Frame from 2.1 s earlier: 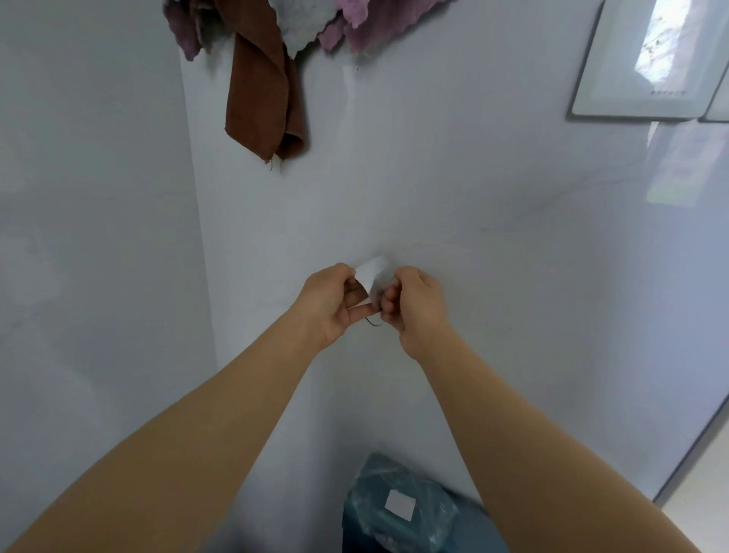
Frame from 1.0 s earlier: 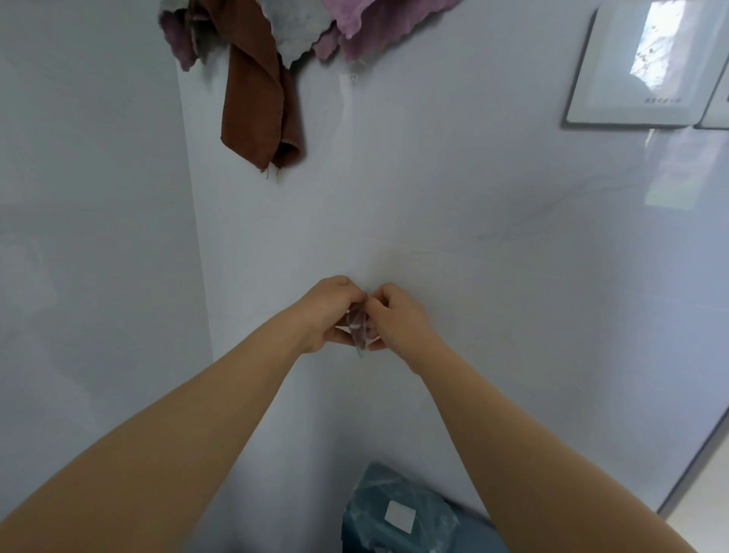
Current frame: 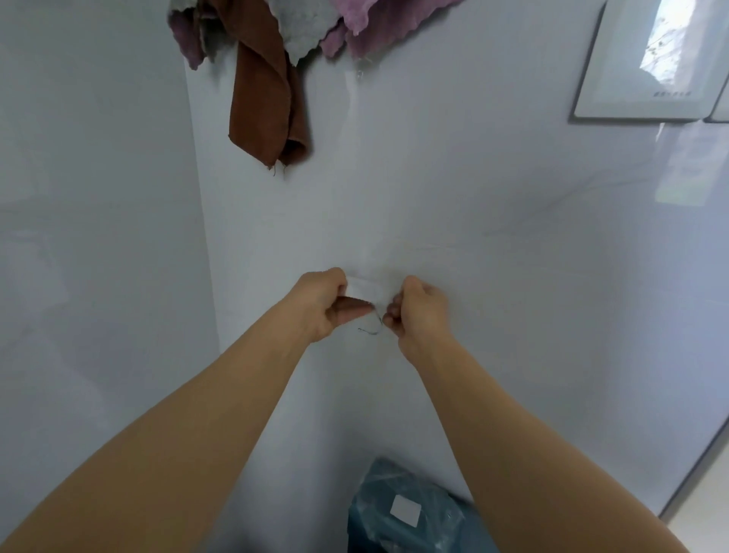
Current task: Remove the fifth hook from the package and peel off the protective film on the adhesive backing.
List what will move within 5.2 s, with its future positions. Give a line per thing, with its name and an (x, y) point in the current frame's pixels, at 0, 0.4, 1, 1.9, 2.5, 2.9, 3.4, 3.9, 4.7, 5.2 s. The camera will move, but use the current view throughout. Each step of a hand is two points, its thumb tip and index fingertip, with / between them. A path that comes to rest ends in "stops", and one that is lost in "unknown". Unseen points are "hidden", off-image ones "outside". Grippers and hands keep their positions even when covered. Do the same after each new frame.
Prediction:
square metallic adhesive hook: (364, 296) (356, 296) (352, 300) (328, 276) (297, 282) (289, 273) (226, 238) (278, 284) (422, 420) (436, 446)
clear protective film: (380, 296) (367, 296) (362, 300) (337, 277) (297, 284) (296, 277) (297, 278) (334, 281) (508, 451) (485, 537)
left hand: (353, 290)/(366, 287) (340, 278)/(342, 285) (339, 277)/(343, 284) (307, 268)/(311, 271) (283, 247)/(287, 260) (269, 264)/(285, 273) (191, 241)/(206, 239) (258, 274)/(264, 282) (409, 415)/(413, 416) (419, 438)/(423, 438)
right hand: (403, 290)/(401, 295) (391, 275)/(380, 287) (375, 292)/(374, 294) (362, 272)/(360, 271) (315, 260)/(314, 274) (324, 266)/(318, 273) (333, 263)/(322, 269) (335, 277)/(337, 278) (498, 451)/(500, 448) (501, 529)/(490, 527)

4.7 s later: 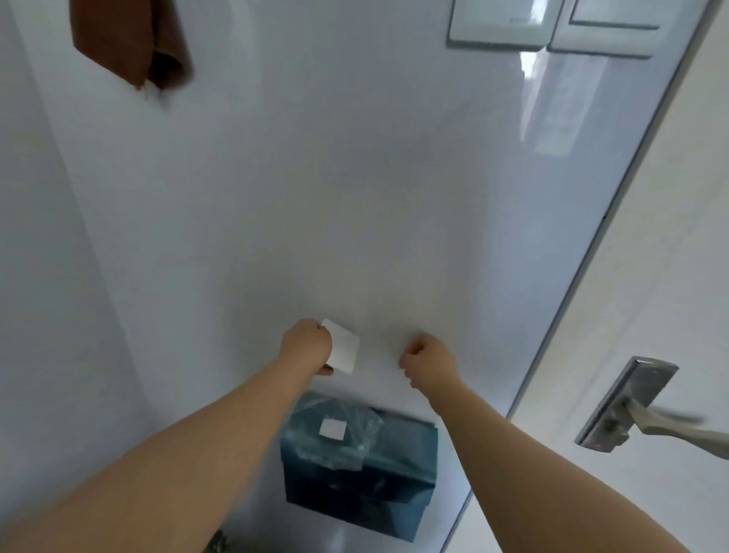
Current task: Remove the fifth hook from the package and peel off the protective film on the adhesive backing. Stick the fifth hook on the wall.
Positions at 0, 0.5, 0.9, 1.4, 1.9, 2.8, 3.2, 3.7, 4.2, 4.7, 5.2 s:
square metallic adhesive hook: (339, 345) (354, 367) (355, 350) (316, 240) (264, 200) (292, 180) (320, 125) (354, 25) (342, 30) (351, 24) (343, 29)
clear protective film: (409, 352) (397, 429) (400, 433) (400, 433) hidden hidden hidden hidden hidden hidden hidden
left hand: (327, 343)/(330, 343) (338, 363)/(343, 363) (338, 335)/(342, 341) (301, 212)/(305, 230) (248, 167)/(258, 163) (264, 133)/(270, 146) (285, 114)/(294, 106) (332, 21)/(324, 5) (334, 30)/(324, 18) (342, 22)/(337, 7) (332, 33)/(331, 18)
right hand: (406, 359)/(406, 357) (411, 422)/(404, 423) (398, 379)/(392, 387) (351, 242)/(349, 249) (266, 212)/(286, 209) (317, 187)/(319, 187) (338, 141)/(343, 141) (385, 43)/(384, 36) (360, 59)/(351, 42) (372, 53)/(363, 47) (360, 58)/(352, 52)

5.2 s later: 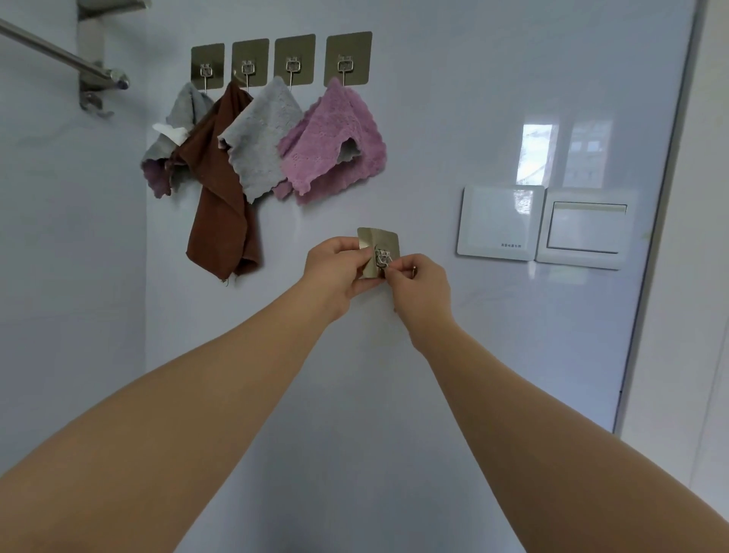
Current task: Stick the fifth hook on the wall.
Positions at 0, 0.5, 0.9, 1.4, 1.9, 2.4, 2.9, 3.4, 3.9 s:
square metallic adhesive hook: (379, 253) (385, 218) (418, 160) (434, 83) (404, 47) stops
left hand: (371, 255)/(371, 248) (372, 218)/(369, 210) (394, 154)/(399, 149) (405, 90)/(397, 77) (384, 57)/(368, 39) (381, 57)/(372, 42) (379, 53)/(372, 38) (372, 50)/(390, 30) (369, 52)/(378, 27)
right hand: (391, 269)/(386, 268) (422, 203)/(414, 217) (440, 160)/(439, 166) (455, 77)/(461, 78) (434, 46)/(431, 47) (437, 43)/(437, 40) (437, 40)/(434, 36) (436, 44)/(433, 31) (444, 55)/(441, 37)

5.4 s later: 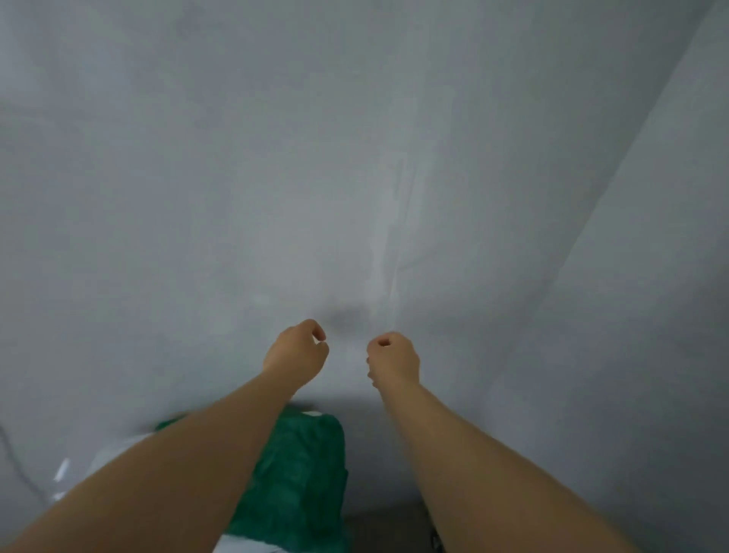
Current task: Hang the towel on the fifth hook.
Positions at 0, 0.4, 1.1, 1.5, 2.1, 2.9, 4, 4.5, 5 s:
green towel: (285, 479) (268, 473) (356, 393) (466, 342) outside hidden hidden hidden hidden
left hand: (319, 338)/(322, 334) (313, 435)/(315, 405) (381, 355)/(378, 351) (468, 286)/(465, 267) outside unknown
right hand: (377, 345)/(369, 349) (359, 391)/(354, 395) (385, 367)/(381, 333) (502, 272)/(521, 279) outside unknown

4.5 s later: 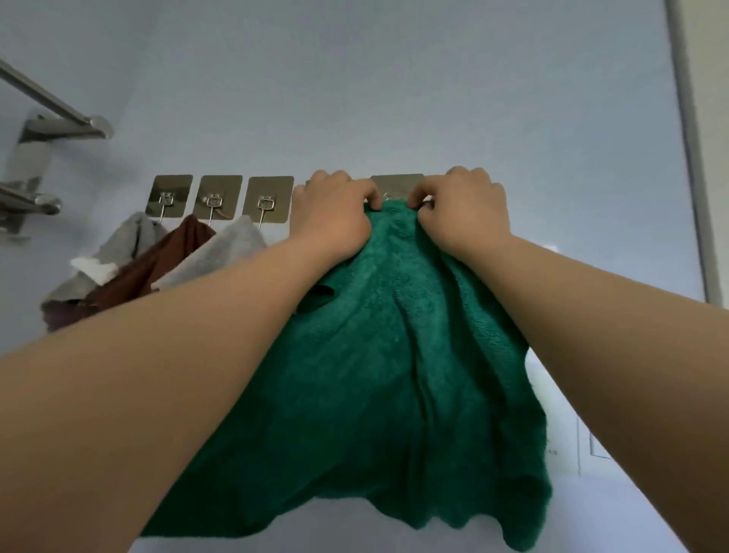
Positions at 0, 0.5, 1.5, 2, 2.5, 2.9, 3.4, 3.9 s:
green towel: (387, 371) (385, 383) (385, 384) (383, 387) (393, 397) (393, 396) (383, 412) (375, 426)
left hand: (354, 200)/(377, 198) (390, 244)/(371, 213) (362, 188)/(369, 171) (381, 186)/(382, 167) (343, 194)/(344, 182) (343, 223)/(357, 207) (383, 236)/(367, 243) (391, 301)/(361, 247)
right hand: (430, 198)/(406, 198) (407, 246)/(422, 226) (436, 203)/(439, 235) (408, 212)/(398, 234) (444, 220)/(449, 196) (457, 218)/(439, 205) (408, 229)/(418, 260) (401, 294)/(408, 255)

